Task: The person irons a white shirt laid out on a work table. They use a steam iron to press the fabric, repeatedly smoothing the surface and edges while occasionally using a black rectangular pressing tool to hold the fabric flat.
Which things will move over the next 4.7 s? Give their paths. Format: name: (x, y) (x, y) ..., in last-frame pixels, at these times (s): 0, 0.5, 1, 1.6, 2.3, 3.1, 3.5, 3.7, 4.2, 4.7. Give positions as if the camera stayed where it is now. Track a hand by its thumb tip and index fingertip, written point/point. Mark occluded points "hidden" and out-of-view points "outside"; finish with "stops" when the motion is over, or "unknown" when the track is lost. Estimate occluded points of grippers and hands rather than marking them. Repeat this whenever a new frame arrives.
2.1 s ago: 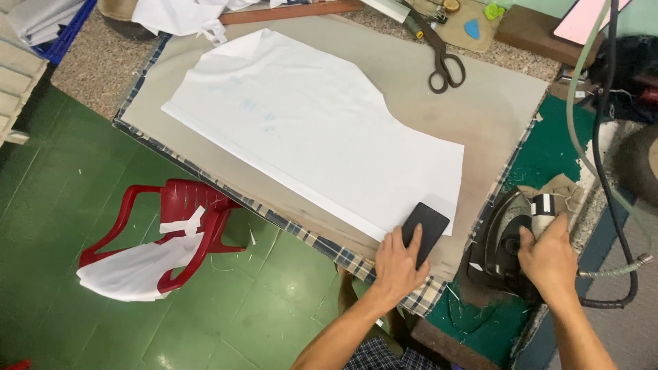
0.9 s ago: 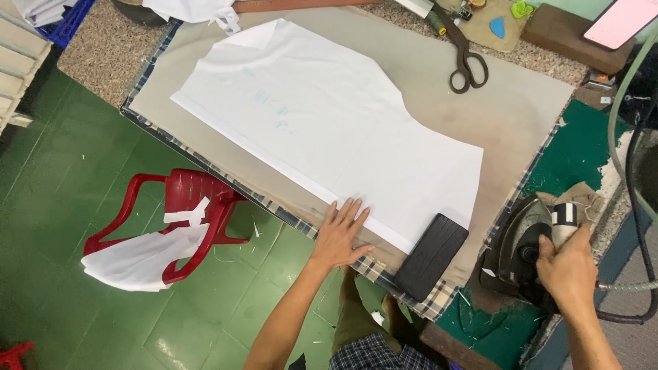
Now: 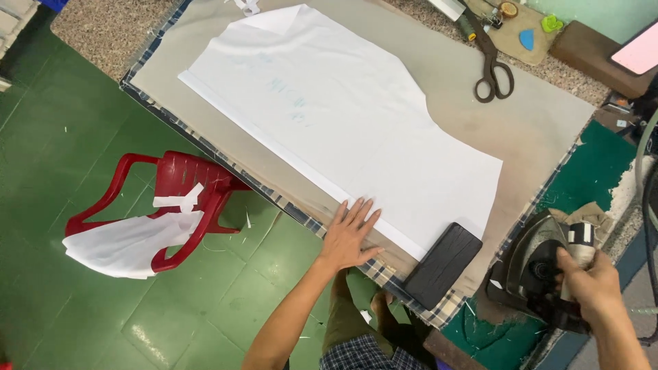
steam iron: (550, 272) (464, 216) (383, 216) (383, 219) (383, 219) (382, 221) (388, 224) (387, 223) (385, 221) (366, 207)
left hand: (384, 249)/(380, 208) (318, 190)/(312, 157) (314, 193)/(311, 160) (256, 152)/(239, 132) (292, 174)/(290, 146) (293, 174)/(289, 146) (314, 195)/(313, 165) (314, 193)/(313, 164) (313, 192)/(313, 164) (297, 180)/(296, 150)
right hand: (559, 252)/(576, 250) (464, 215)/(491, 196) (368, 221)/(383, 203) (368, 226)/(380, 198) (369, 226)/(379, 203) (369, 226)/(378, 203) (372, 227)/(385, 205) (370, 227)/(383, 206) (369, 225)/(382, 205) (345, 209)/(361, 191)

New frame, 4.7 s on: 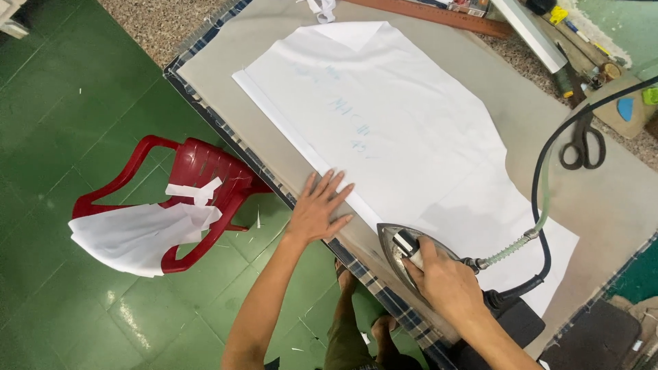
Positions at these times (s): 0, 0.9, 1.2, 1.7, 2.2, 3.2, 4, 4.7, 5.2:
steam iron: (421, 259) (420, 259) (420, 259) (420, 259) (421, 259) (399, 233) (406, 243) (406, 243) (403, 235)
black rectangular pressing block: (504, 337) (504, 337) (504, 337) (504, 337) (504, 337) (504, 337) (501, 343) (475, 324) (483, 302)
left hand: (353, 218)/(355, 183) (351, 214)/(351, 176) (352, 213)/(351, 175) (351, 214)/(350, 176) (350, 212)/(350, 176) (346, 208)/(353, 178) (343, 208)/(350, 178) (348, 208)/(352, 178) (293, 147)/(292, 121)
right hand: (406, 263)/(423, 244) (406, 265)/(423, 244) (406, 264)/(422, 244) (407, 265)/(423, 244) (407, 266)/(424, 244) (380, 238)/(393, 220) (478, 320)/(536, 319) (460, 343)/(467, 301) (395, 254)/(406, 223)

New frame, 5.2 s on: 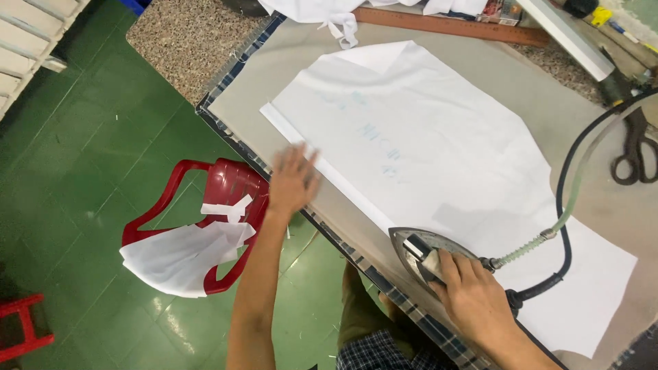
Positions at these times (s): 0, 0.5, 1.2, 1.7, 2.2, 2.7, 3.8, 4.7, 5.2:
steam iron: (440, 262) (439, 263) (449, 267) (442, 265) (439, 261) (429, 253) (420, 248) (418, 243) (395, 216)
left hand: (322, 174)/(318, 148) (372, 230)/(374, 194) (391, 250)/(395, 213) (313, 173)/(298, 145) (361, 218)/(361, 185) (360, 218)/(361, 184) (347, 209)/(348, 177) (348, 207)/(349, 176) (274, 145)/(260, 122)
right hand: (432, 283)/(442, 251) (427, 273)/(435, 243) (438, 277)/(449, 248) (425, 274)/(439, 244) (423, 271)/(436, 240) (410, 260)/(428, 237) (426, 293)/(435, 263) (395, 247)/(409, 228) (361, 216)/(377, 193)

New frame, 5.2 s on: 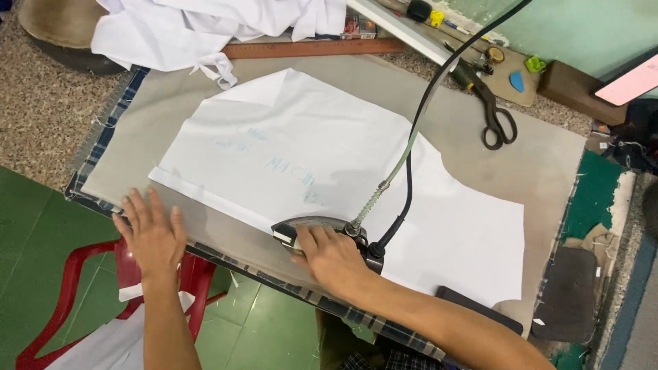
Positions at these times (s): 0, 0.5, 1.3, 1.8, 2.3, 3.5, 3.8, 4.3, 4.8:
steam iron: (325, 242) (322, 247) (319, 244) (360, 270) (368, 265) (309, 236) (289, 227) (290, 227) (266, 217)
left hand: (174, 210)/(149, 189) (241, 249)/(223, 219) (262, 237)/(248, 203) (282, 243)/(273, 211) (275, 241)/(265, 209) (240, 224)/(226, 193) (229, 221)/(216, 189) (222, 218)/(210, 185) (213, 214)/(198, 181)
right hand: (291, 254)/(299, 225) (353, 290)/(340, 263) (307, 256)/(310, 223) (374, 313)/(375, 275) (360, 281)/(367, 249) (294, 249)/(313, 224) (275, 238)/(295, 220) (276, 239)/(295, 219) (251, 227)/(272, 212)

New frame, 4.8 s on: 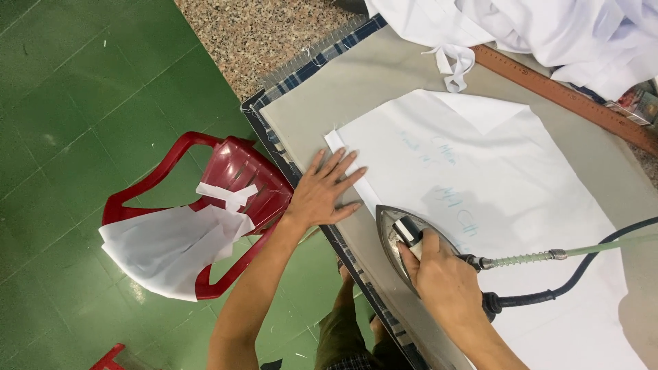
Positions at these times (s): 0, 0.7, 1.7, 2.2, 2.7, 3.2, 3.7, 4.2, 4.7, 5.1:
steam iron: (421, 249) (422, 247) (407, 229) (408, 230) (398, 216) (397, 216) (395, 211) (373, 175) (361, 160) (360, 162)
left hand: (361, 205)/(366, 166) (356, 194)/(362, 155) (348, 189)/(352, 148) (348, 185)/(353, 145) (339, 167)/(342, 127) (338, 165)/(341, 127) (337, 163)/(340, 127) (332, 159)/(338, 125) (369, 214)/(334, 148) (389, 208)/(345, 167)
right hand: (400, 249)/(428, 247) (402, 252)/(430, 239) (387, 230)/(413, 228) (388, 232)/(416, 223) (378, 216)/(406, 208) (377, 217)/(406, 210) (376, 211)/(403, 209) (355, 175)/(382, 167) (347, 158)/(366, 150) (352, 161)/(363, 151)

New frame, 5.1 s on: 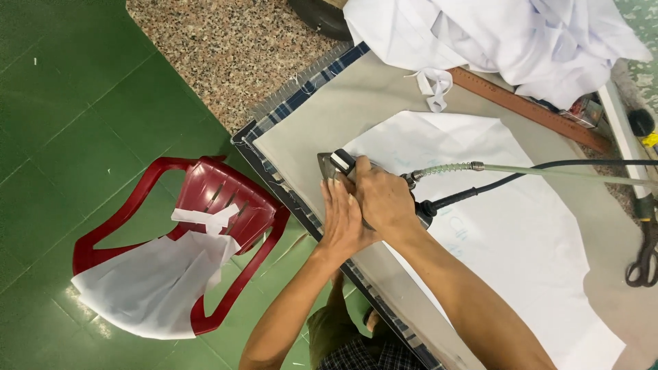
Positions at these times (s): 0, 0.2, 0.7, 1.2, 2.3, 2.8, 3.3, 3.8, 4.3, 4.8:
steam iron: (364, 187) (365, 188) (358, 184) (416, 241) (572, 344) (554, 323) (448, 276) (417, 256) stops
left hand: (391, 225)/(354, 197) (392, 226)/(357, 199) (305, 223)/(261, 192) (354, 228)/(334, 177) outside (441, 317)/(455, 286) (368, 237)/(373, 200) (367, 237)/(371, 199) (359, 219)/(359, 181) (361, 226)/(368, 191)
right hand: (356, 187)/(365, 177) (358, 188)/(365, 178) (334, 171)/(358, 170) (388, 236)/(408, 233) (571, 323)/(577, 320) (553, 313)/(567, 296) (434, 281)/(449, 257) (403, 261)/(419, 243) (443, 312)/(436, 286) (412, 269)/(426, 239)

